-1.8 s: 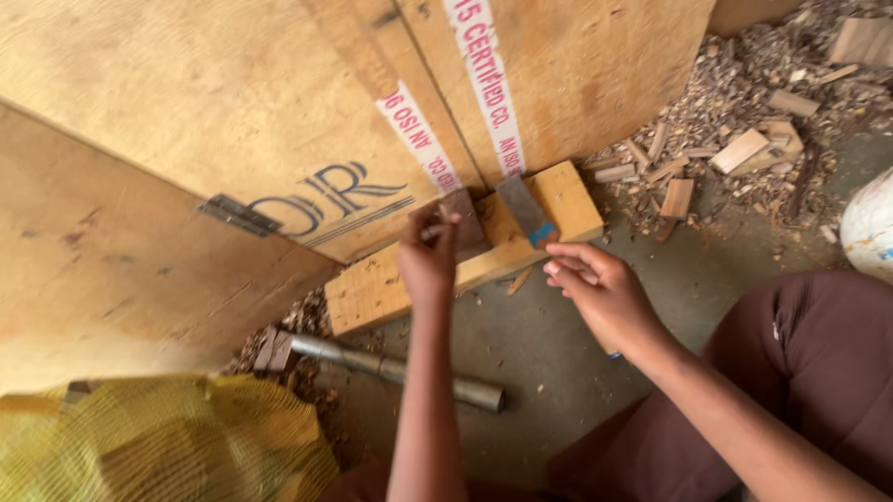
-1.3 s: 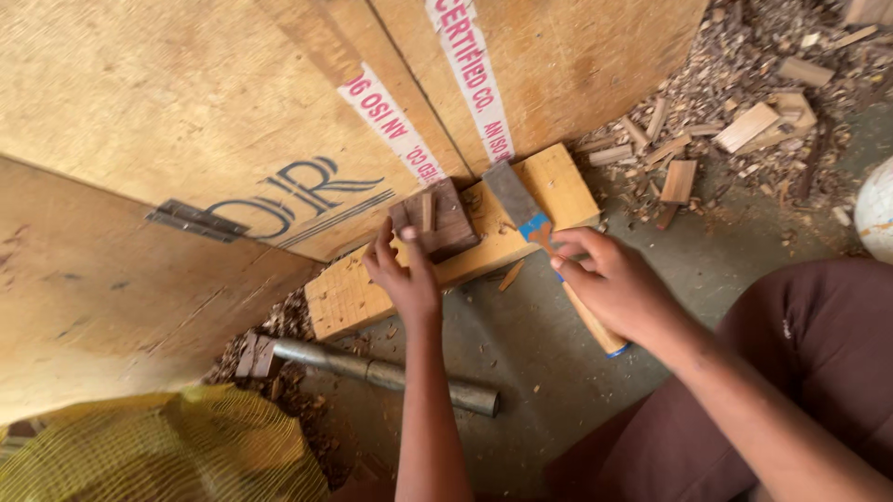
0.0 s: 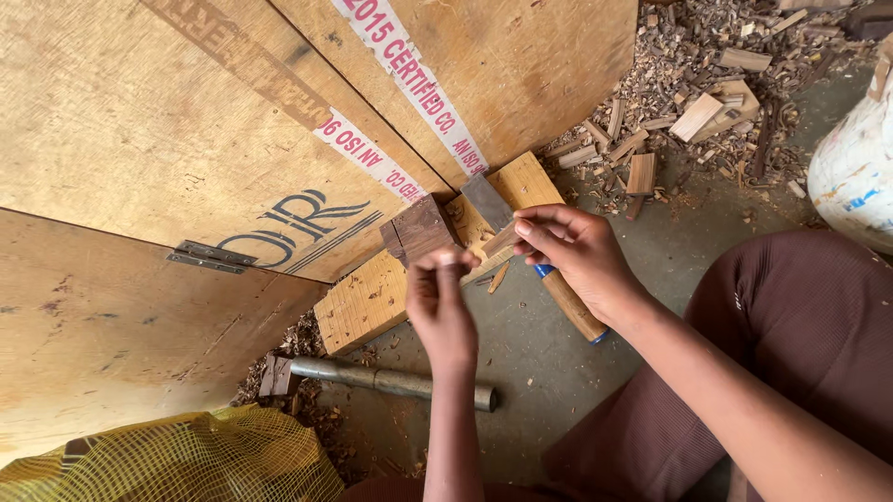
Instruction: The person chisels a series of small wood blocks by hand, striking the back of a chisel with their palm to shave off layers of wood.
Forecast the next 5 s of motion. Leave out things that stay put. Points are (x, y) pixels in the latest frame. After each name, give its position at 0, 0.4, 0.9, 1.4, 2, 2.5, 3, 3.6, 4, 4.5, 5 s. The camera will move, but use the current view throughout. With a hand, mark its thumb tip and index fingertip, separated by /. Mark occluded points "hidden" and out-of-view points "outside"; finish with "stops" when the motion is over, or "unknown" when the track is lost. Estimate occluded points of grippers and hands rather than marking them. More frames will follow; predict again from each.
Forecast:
wide chisel with wooden handle and blue bands: (536, 259) (536, 259) (536, 259) (532, 248) (452, 287) (444, 304) (444, 277) (461, 294) (452, 283) (459, 264) (444, 255)
small narrow light-brown wood piece: (501, 240) (472, 245) (401, 229) (409, 216) (412, 209) (403, 208) stops
left hand: (448, 255)/(460, 256) (467, 269)/(459, 263) (417, 242)/(408, 246) (416, 236)/(383, 231) (425, 232)/(388, 231) (400, 256)/(387, 253) (438, 240)/(462, 261) (449, 263)/(478, 279) (453, 279)/(484, 295) (457, 270)/(489, 277) (436, 248)/(445, 250)
right hand: (526, 232)/(516, 221) (508, 244)/(504, 218) (524, 298)/(520, 239) (559, 314)/(581, 293) (480, 337)/(472, 287) (462, 354)/(463, 296) (459, 330)/(455, 281) (478, 344)/(471, 295) (470, 339)/(457, 284) (481, 317)/(463, 267) (445, 310)/(438, 246)

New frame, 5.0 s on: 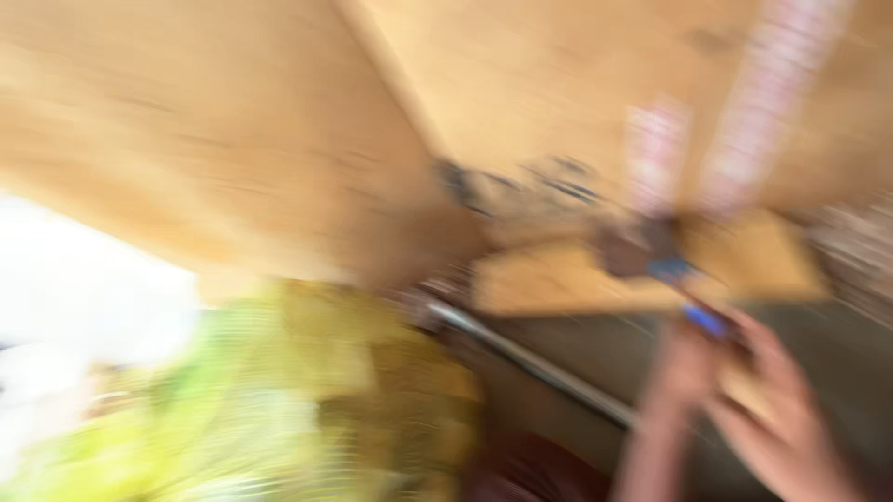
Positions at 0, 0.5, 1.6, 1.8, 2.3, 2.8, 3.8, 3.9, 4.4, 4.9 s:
wide chisel with wooden handle and blue bands: (698, 310) hidden (692, 353) (683, 342) (681, 340) (686, 334) (670, 363) (667, 355) (654, 337) (643, 340)
small narrow light-brown wood piece: (649, 241) (649, 241) (649, 241) (649, 241) (649, 241) (649, 241) (649, 241) (649, 241) (768, 243) (720, 267)
left hand: (687, 299)/(686, 302) (546, 257)/(575, 275) (672, 325)/(705, 353) (671, 320)/(702, 358) (671, 312)/(695, 337) (672, 305)/(698, 328) (662, 324)/(689, 361) (661, 319)/(686, 351) (664, 318)/(679, 345) (651, 317)/(665, 343)
right hand: (679, 364)/(706, 300) (613, 326)/(637, 274) (696, 441)/(717, 389) (677, 421)/(693, 368) (675, 414)/(691, 361) (689, 395)/(698, 350) (775, 337)/(775, 306) (804, 300)/(796, 266) (756, 253)/(763, 233) (719, 262)/(694, 259)

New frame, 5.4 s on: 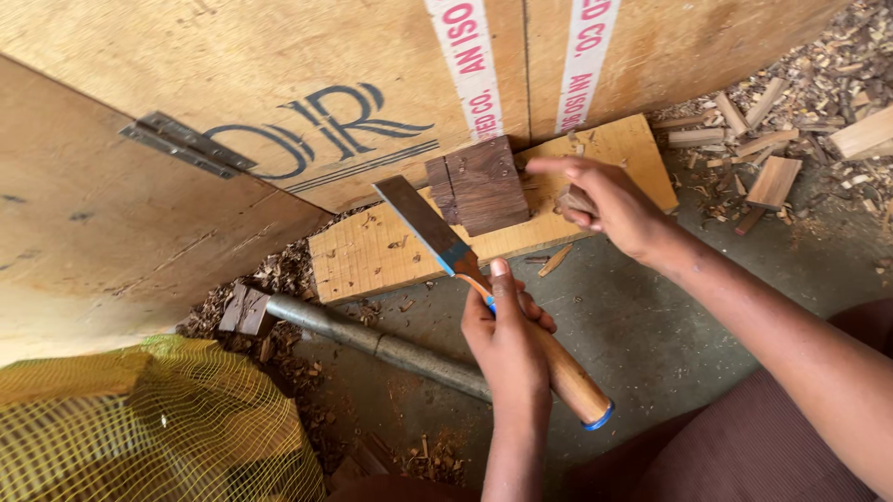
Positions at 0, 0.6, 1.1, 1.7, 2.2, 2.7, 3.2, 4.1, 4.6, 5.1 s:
wide chisel with wooden handle and blue bands: (488, 297) (480, 307) (486, 297) (519, 294) (538, 297) (534, 298) (538, 278) (557, 318) (553, 300) (543, 285)
small narrow light-brown wood piece: (575, 204) (464, 175) (460, 177) (484, 164) stops
left hand: (496, 264)/(519, 289) (478, 268)/(504, 287) (474, 260)/(507, 279) (476, 260)/(549, 277) (517, 264)/(572, 284) (518, 275)/(556, 300) (524, 260)/(555, 295) (562, 298)/(588, 306) (553, 286)/(586, 317) (545, 278)/(570, 305)
right hand: (573, 174)/(534, 170) (478, 167)/(481, 156) (459, 200)/(476, 168) (568, 355)/(561, 289) (558, 386)/(571, 318) (555, 400)/(563, 326) (555, 351)/(560, 287) (592, 431)/(589, 329) (584, 413)/(579, 309) (565, 386)/(573, 301)

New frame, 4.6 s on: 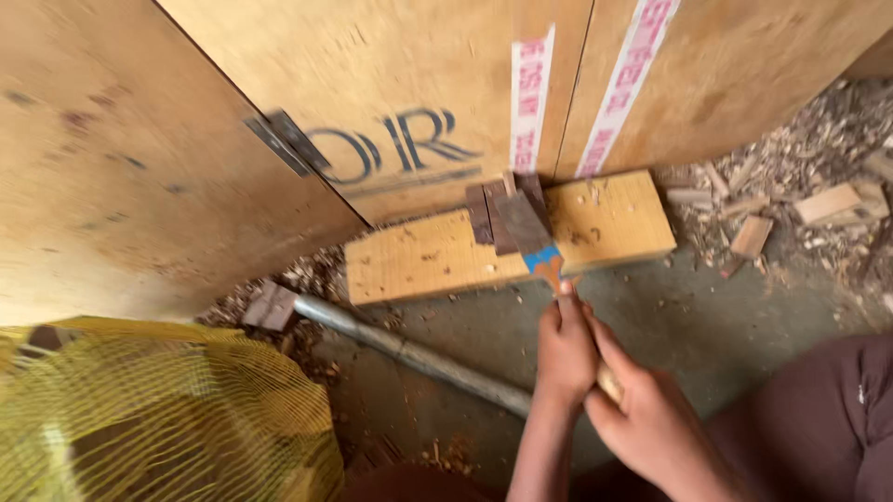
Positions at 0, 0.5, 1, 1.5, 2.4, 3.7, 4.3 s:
wide chisel with wooden handle and blue bands: (564, 293) (553, 284) (617, 252) (580, 281) (567, 264) (569, 263) (626, 244)
left hand: (563, 283)/(589, 314) (555, 279)/(574, 305) (611, 256)/(612, 270) (584, 267)/(604, 289) (575, 250)/(576, 280) (568, 248)/(583, 277) (634, 259)/(598, 263)
right hand: (590, 385)/(588, 296) (570, 371)/(579, 297) (609, 362)/(634, 285) (613, 377)/(606, 284) (563, 346)/(585, 274) (582, 352)/(594, 269) (593, 352)/(620, 289)

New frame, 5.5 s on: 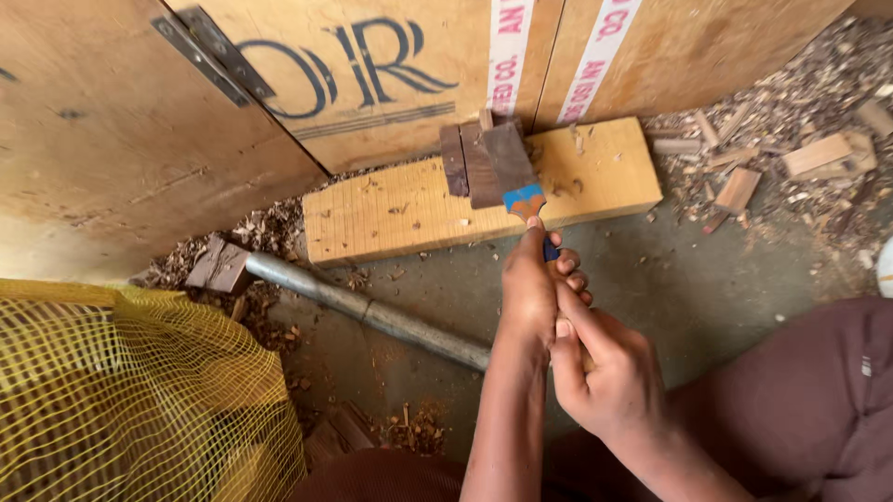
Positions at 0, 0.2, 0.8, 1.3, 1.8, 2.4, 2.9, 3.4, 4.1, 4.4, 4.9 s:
wide chisel with wooden handle and blue bands: (543, 240) (537, 237) (560, 228) (557, 239) (551, 225) (537, 227) (581, 199) (484, 273) (479, 251) (473, 244) (452, 240)
small narrow light-brown wood piece: (487, 121) (487, 121) (487, 121) (487, 121) (487, 121) (487, 121) (487, 121) (589, 134) (695, 147) (656, 171) (633, 187)
left hand: (531, 220)/(551, 243) (530, 220)/(548, 244) (572, 214)/(575, 230) (547, 213)/(572, 229) (535, 205)/(562, 224) (527, 212)/(545, 236) (599, 203)/(593, 225) (485, 254)/(500, 277) (473, 234)/(494, 248) (466, 229)/(489, 243) (440, 225)/(467, 234)
right hand: (566, 325)/(555, 276) (563, 315)/(558, 274) (588, 324)/(589, 284) (587, 337)/(588, 270) (564, 307)/(565, 244) (554, 309)/(560, 252) (625, 323)/(637, 261) (719, 194)/(714, 156) (700, 148)/(693, 136) (658, 163)/(639, 167) (630, 167)/(612, 156)

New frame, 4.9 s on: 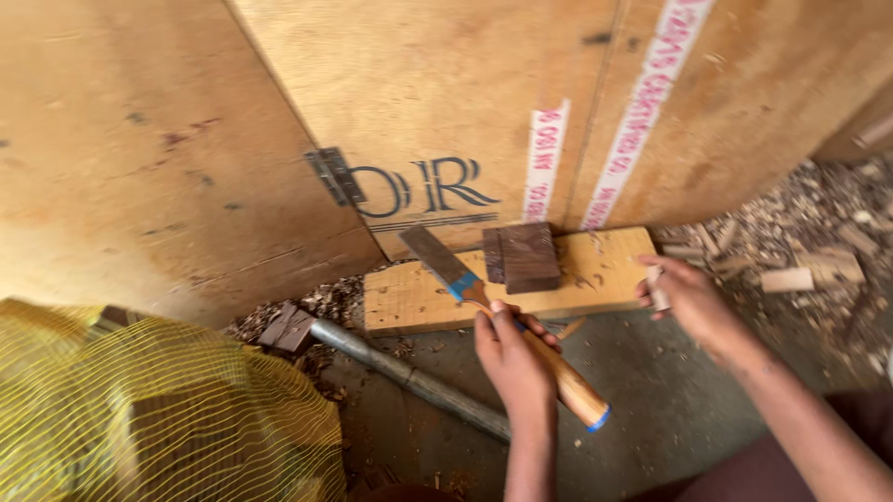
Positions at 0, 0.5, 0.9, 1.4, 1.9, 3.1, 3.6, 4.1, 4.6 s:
wide chisel with wooden handle and blue bands: (502, 318) (503, 319) (505, 316) (506, 316) (511, 316) (558, 327) (558, 321) (553, 325) (558, 315)
small narrow light-brown wood piece: (656, 287) (528, 236) (530, 237) (533, 234) (523, 234) (539, 226) (539, 226) hidden hidden
left hand: (495, 305)/(515, 315) (495, 304)/(513, 315) (501, 300)/(521, 314) (502, 300)/(521, 313) (508, 299)/(527, 313) (548, 306)/(569, 329) (545, 299)/(565, 330) (547, 303)/(557, 317) (543, 292)/(560, 303)
right hand: (653, 271)/(637, 259) (527, 236)/(533, 226) (539, 240)/(540, 229) (546, 230)/(547, 227) (525, 252)/(537, 250) (562, 417)/(585, 345) (563, 404)/(583, 340) (566, 383)/(586, 342) (581, 381)/(594, 335)

